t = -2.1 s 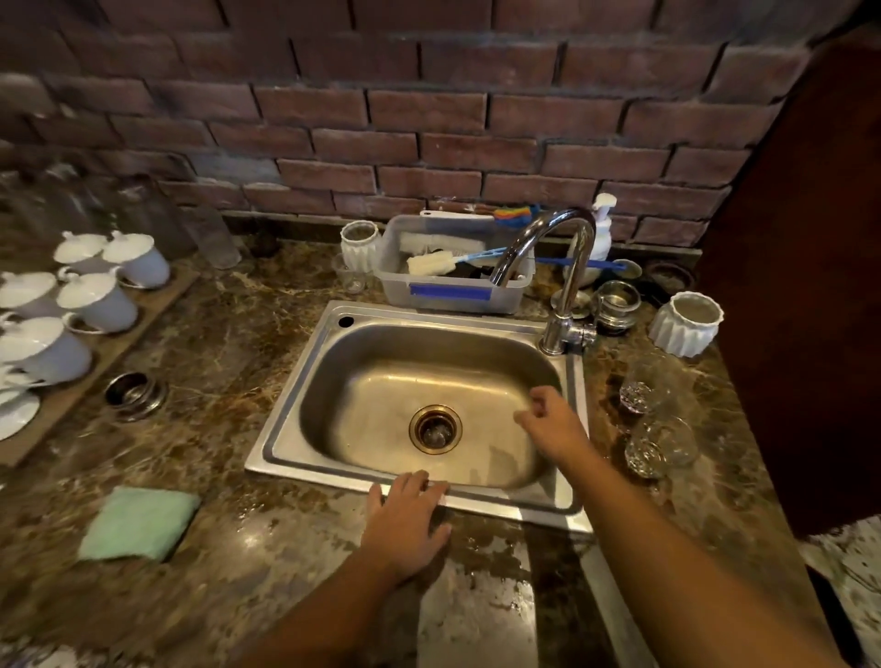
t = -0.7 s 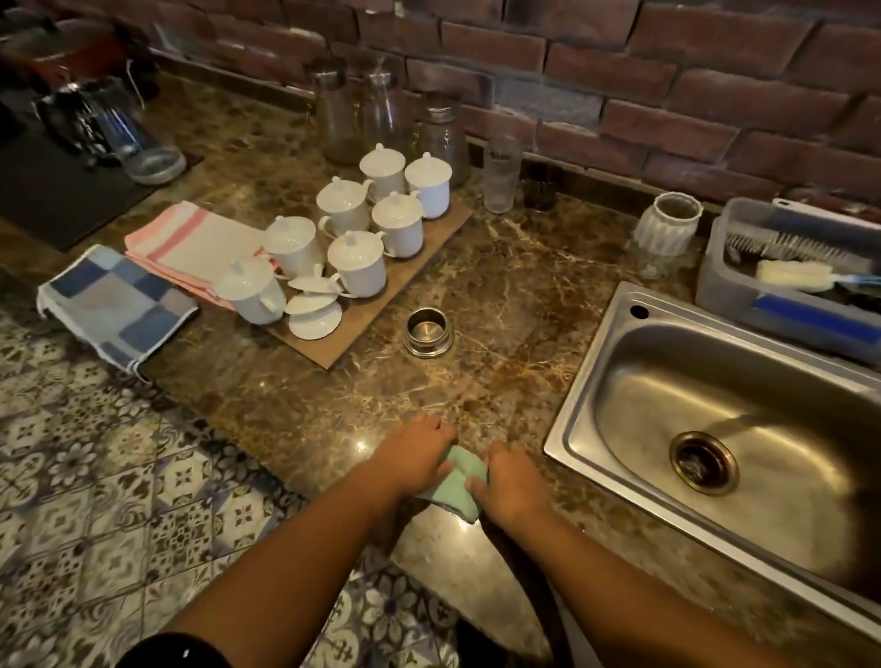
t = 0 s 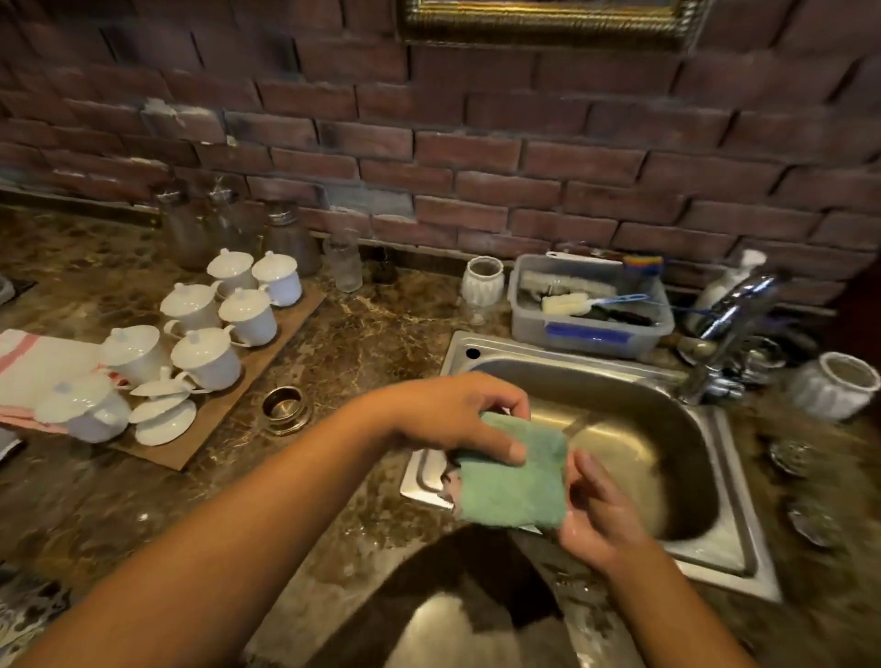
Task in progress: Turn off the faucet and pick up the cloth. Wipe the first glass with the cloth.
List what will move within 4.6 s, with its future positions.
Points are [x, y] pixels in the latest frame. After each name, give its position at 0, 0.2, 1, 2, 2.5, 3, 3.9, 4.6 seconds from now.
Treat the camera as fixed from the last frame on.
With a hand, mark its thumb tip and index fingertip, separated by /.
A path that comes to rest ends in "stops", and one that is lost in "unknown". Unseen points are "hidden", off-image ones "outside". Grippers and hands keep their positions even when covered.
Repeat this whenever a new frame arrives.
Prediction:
green cloth: [511, 472] [652, 493] outside outside outside outside outside outside
clear drinking glass: [816, 522] [816, 522] [816, 522] [819, 513] outside [856, 493] [749, 419] [849, 472]
left hand: [523, 455]/[516, 441] [653, 469]/[653, 456] outside [866, 543]/outside outside outside [828, 423]/[865, 384] outside
right hand: [577, 474]/[519, 449] [694, 461]/[597, 451] outside outside outside outside [855, 449]/[842, 391] outside/[827, 401]

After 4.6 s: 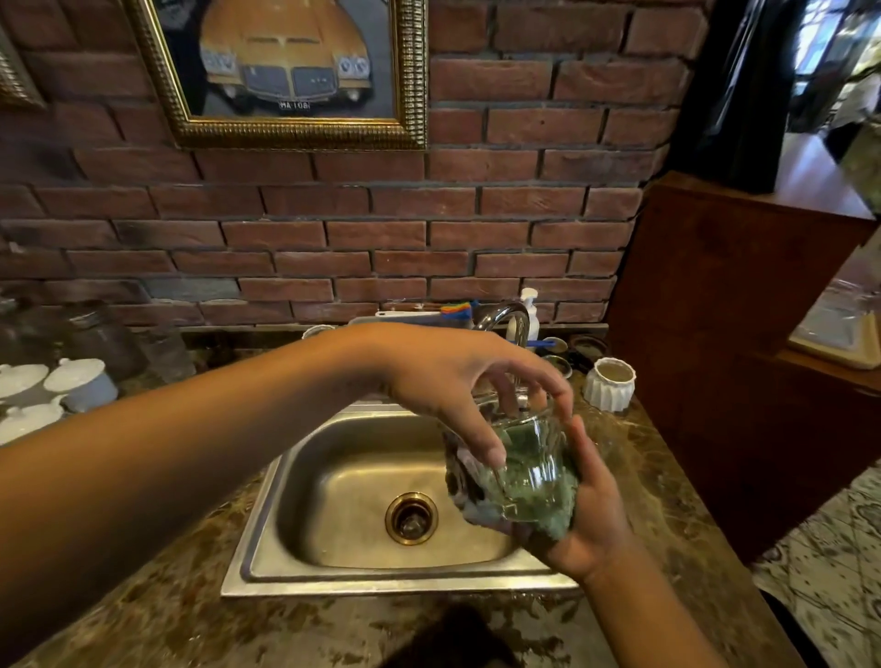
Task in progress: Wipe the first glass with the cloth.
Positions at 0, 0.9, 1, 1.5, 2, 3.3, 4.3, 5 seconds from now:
green cloth: [523, 485] [613, 392] [611, 395] [572, 397] [475, 496] [485, 495] [470, 444] [414, 468]
clear drinking glass: [523, 461] [556, 375] [554, 370] [508, 413] [479, 452] [479, 472] [407, 450] [397, 512]
left hand: [502, 451]/[561, 405] [527, 364]/[552, 287] [542, 354]/[565, 290] [519, 394]/[533, 357] [469, 438]/[520, 392] [452, 432]/[536, 390] [396, 439]/[461, 448] [376, 474]/[422, 485]
right hand: [556, 403]/[481, 410] [541, 418]/[610, 348] [538, 408]/[607, 341] [521, 427]/[535, 365] [513, 421]/[420, 434] [507, 447]/[472, 436] [410, 483]/[448, 402] [394, 479]/[392, 445]

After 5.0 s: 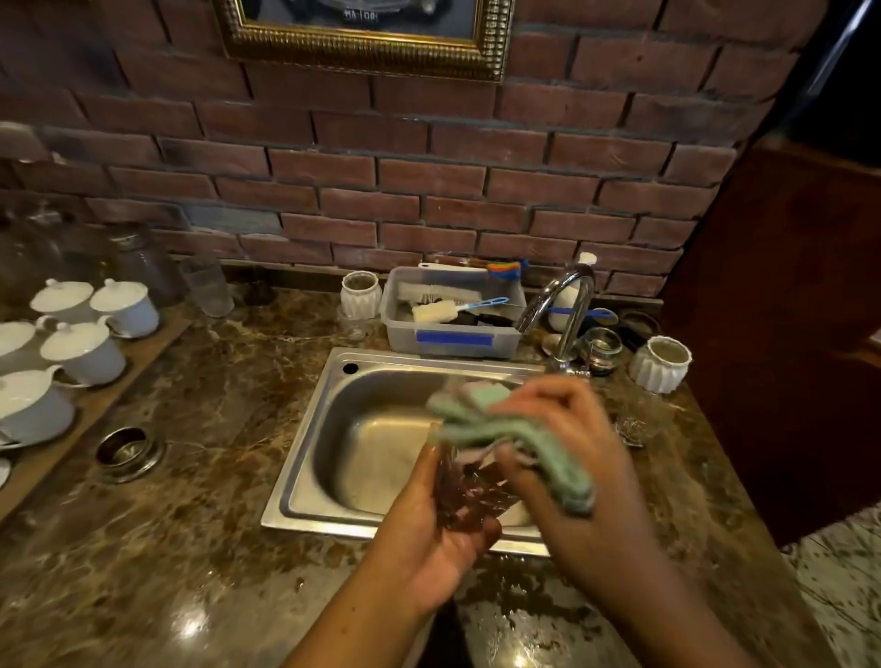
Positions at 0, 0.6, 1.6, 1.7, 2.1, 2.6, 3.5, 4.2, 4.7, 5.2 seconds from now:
green cloth: [509, 438] [486, 483] [505, 479] [509, 471] [535, 452] [538, 465] [579, 445] [565, 446] [555, 467] [479, 500]
clear drinking glass: [471, 478] [467, 474] [474, 460] [480, 457] [493, 447] [523, 439] [578, 434] [548, 421] [550, 475] [461, 535]
left hand: [447, 435]/[493, 451] [452, 423]/[476, 439] [476, 383]/[492, 414] [473, 374]/[492, 406] [475, 385]/[503, 393] [494, 351]/[516, 397] [502, 345]/[532, 375] [505, 342]/[527, 369] [517, 404]/[523, 418] [480, 453]/[518, 489]
right hand: [490, 448]/[482, 410] [451, 526]/[448, 485] [477, 513]/[457, 482] [471, 505]/[455, 468] [486, 468]/[474, 458] [481, 488]/[469, 457] [524, 457]/[497, 437] [505, 462]/[495, 438] [521, 452]/[512, 466] [474, 451]/[446, 465]

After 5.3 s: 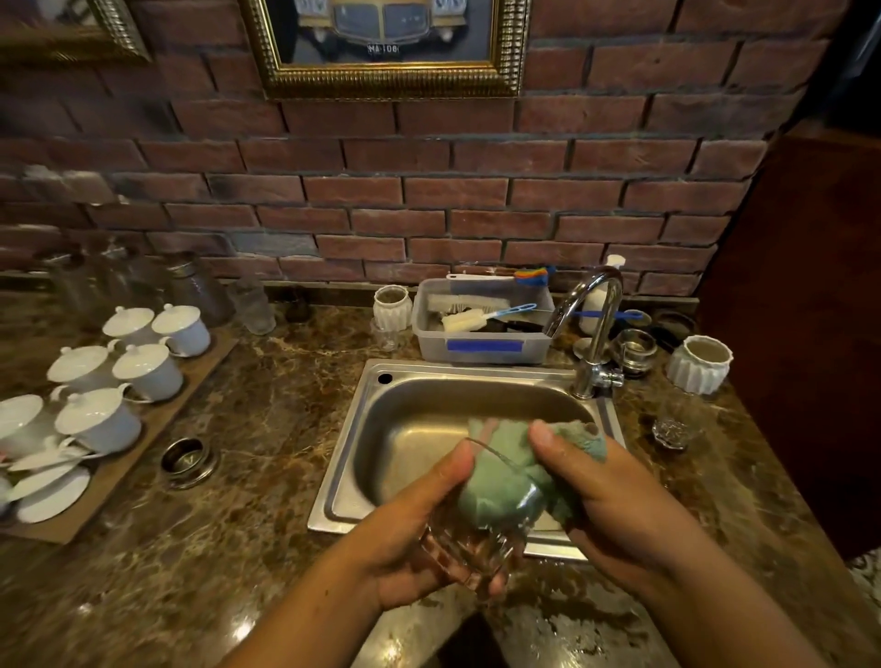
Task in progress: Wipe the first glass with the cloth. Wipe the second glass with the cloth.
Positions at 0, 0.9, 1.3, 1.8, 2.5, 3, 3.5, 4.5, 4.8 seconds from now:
green cloth: [523, 470] [437, 501] [358, 545] [331, 548] [304, 567] [377, 568] [636, 560] [776, 476] [771, 480]
clear drinking glass: [483, 515] [323, 492] [258, 518] [204, 526] [206, 540] [271, 541] [358, 543] hidden hidden
left hand: [488, 454]/[532, 476] [394, 537]/[353, 468] [325, 570]/[301, 498] [268, 575]/[245, 513] [260, 584]/[237, 523] [284, 546]/[277, 506] [616, 534]/[602, 511] [695, 429]/[718, 403] [686, 433]/[715, 413]
right hand: [521, 420]/[492, 424] [437, 486]/[420, 477] [334, 534]/[322, 521] [322, 551]/[320, 542] [282, 564]/[309, 561] [364, 564]/[374, 549] [659, 570]/[590, 539] [787, 474]/[773, 461] [780, 479]/[765, 464]

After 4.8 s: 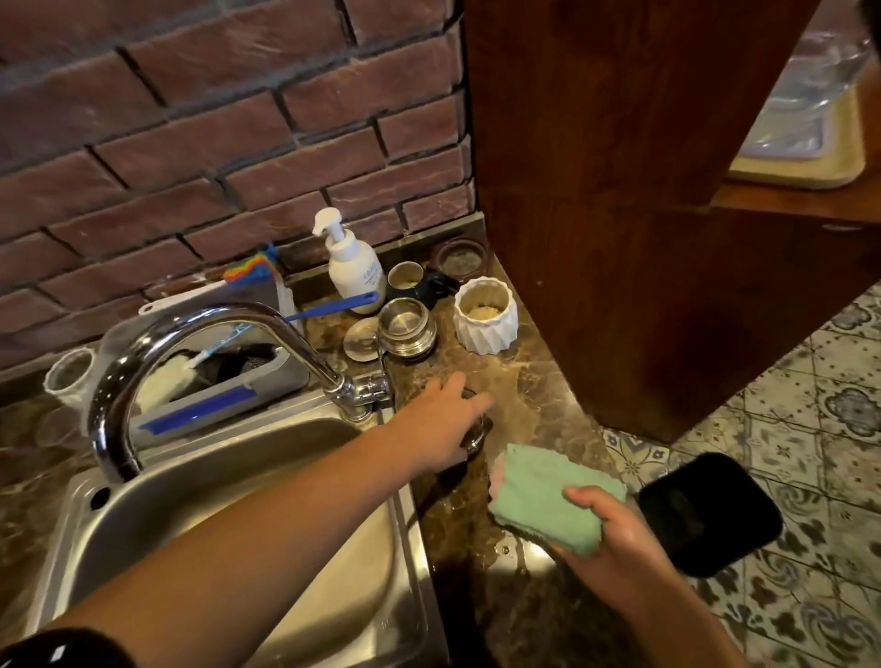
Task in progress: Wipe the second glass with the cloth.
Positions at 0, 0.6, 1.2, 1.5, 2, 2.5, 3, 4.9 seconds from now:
green cloth: [552, 496] [508, 512] outside outside hidden hidden hidden hidden
clear drinking glass: [471, 424] [464, 476] outside outside outside outside outside outside
left hand: [461, 449]/[494, 402] [471, 524]/[478, 437] outside outside unknown
right hand: [562, 491]/[545, 472] [465, 532]/[478, 435] outside unknown

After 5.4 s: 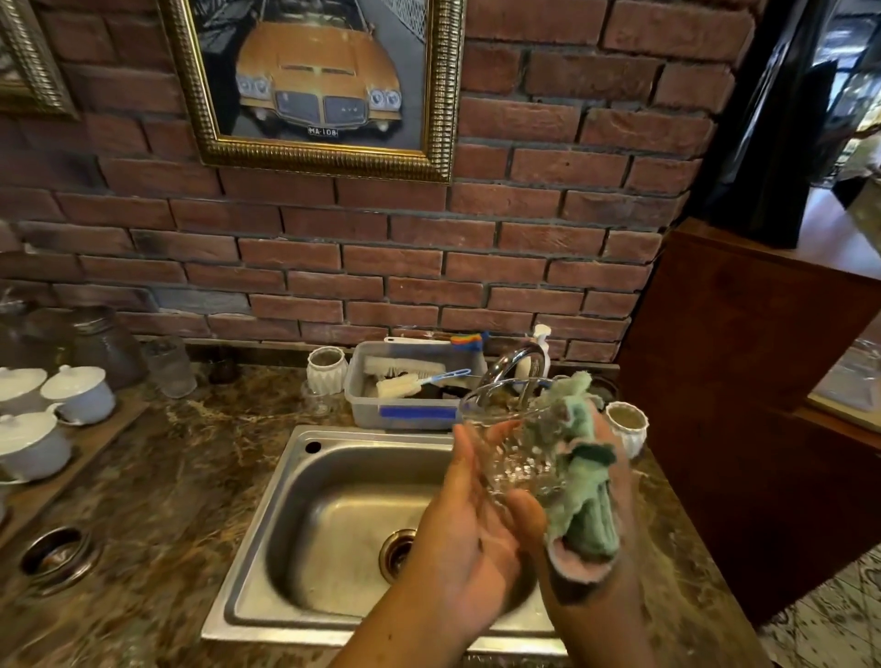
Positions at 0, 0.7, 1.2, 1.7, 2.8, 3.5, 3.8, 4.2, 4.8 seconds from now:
green cloth: hidden hidden [467, 538] [471, 538] [449, 578] [451, 574] [471, 571] [501, 555] [494, 560]
clear drinking glass: hidden hidden [443, 523] [452, 508] [428, 548] [426, 548] [453, 536] [473, 541] [472, 537]

